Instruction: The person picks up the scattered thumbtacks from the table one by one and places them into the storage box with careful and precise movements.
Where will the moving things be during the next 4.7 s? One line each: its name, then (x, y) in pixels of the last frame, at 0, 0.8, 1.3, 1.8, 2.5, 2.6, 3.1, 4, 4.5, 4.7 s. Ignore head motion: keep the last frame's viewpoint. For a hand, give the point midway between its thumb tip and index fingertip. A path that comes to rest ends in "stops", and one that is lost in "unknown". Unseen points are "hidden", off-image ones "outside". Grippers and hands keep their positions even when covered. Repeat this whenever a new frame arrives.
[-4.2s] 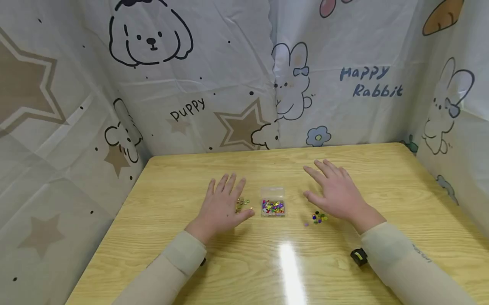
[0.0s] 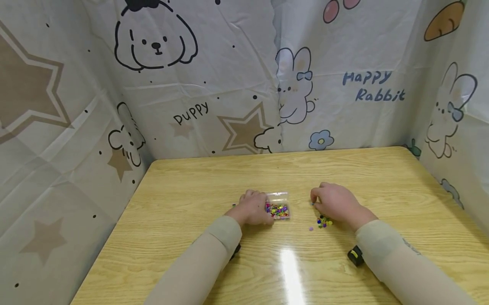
pale thumbtack: (311, 202) (311, 203) (296, 205) (287, 208) (285, 209) (285, 209) hidden hidden hidden hidden
right hand: (307, 201) (305, 202) (291, 202) (282, 209) (280, 209) (280, 209) (281, 209) (299, 217) (303, 222) (303, 223)

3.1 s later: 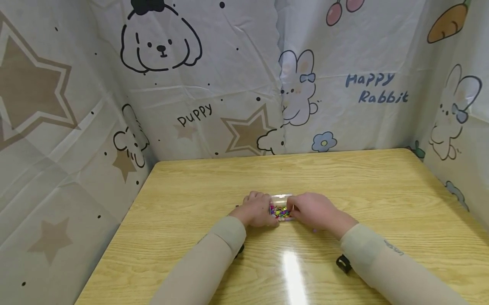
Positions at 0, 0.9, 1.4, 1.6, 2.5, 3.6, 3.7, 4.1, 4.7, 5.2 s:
pink thumbtack: (315, 231) hidden hidden hidden (309, 223) (294, 212) (292, 212) (290, 212) (290, 213) hidden
right hand: (284, 210) (302, 218) (306, 223) (307, 224) (304, 222) (289, 212) stops

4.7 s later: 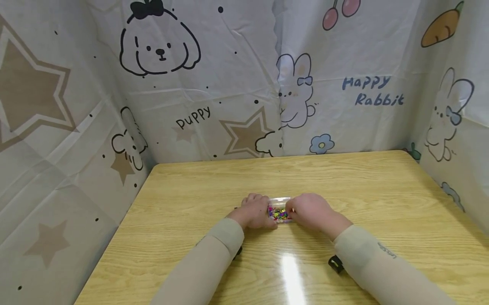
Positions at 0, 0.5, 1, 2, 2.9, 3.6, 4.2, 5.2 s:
gold thumbtack: hidden hidden hidden (329, 222) (325, 216) (320, 209) (307, 210) (288, 214)
right hand: (284, 212) (285, 214) (291, 209) (318, 205) (319, 214) (314, 206) (303, 208) (285, 214)

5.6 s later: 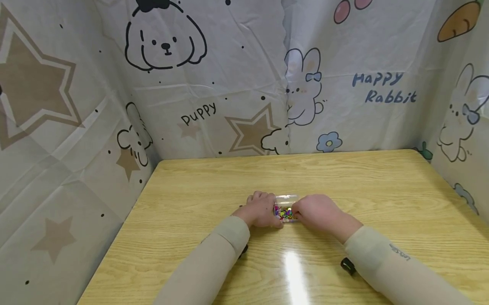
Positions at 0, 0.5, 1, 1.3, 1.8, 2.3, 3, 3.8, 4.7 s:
black thumbtack: hidden hidden hidden hidden (327, 218) (324, 211) (318, 209) (310, 210) (295, 214)
right hand: (290, 215) (290, 212) (310, 208) (319, 212) (321, 214) (318, 210) (311, 205) (303, 208) (289, 213)

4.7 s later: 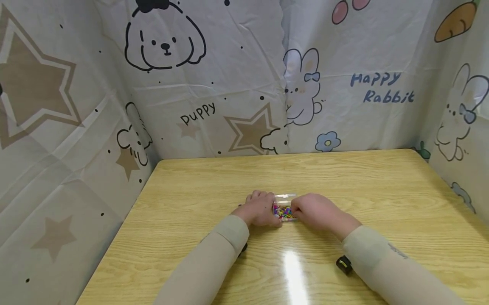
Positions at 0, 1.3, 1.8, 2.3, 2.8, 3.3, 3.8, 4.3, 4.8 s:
green thumbtack: hidden hidden (314, 204) (314, 204) (315, 205) (314, 208) (302, 210) (295, 211) (294, 212)
right hand: (288, 212) (298, 204) (309, 198) (307, 202) (309, 204) (308, 206) (296, 209) (288, 210) (287, 211)

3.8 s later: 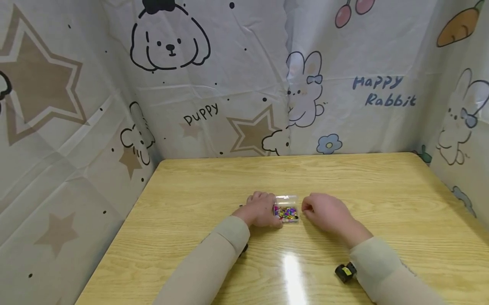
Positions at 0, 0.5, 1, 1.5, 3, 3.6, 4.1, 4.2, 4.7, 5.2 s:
small metallic thumbtack: hidden hidden hidden hidden (332, 221) (330, 220) (327, 220) (327, 219) (325, 216) (317, 211)
right hand: (298, 210) (290, 211) (289, 212) (290, 211) (324, 215) (324, 216) (322, 217) (322, 217) (320, 212) (312, 210)

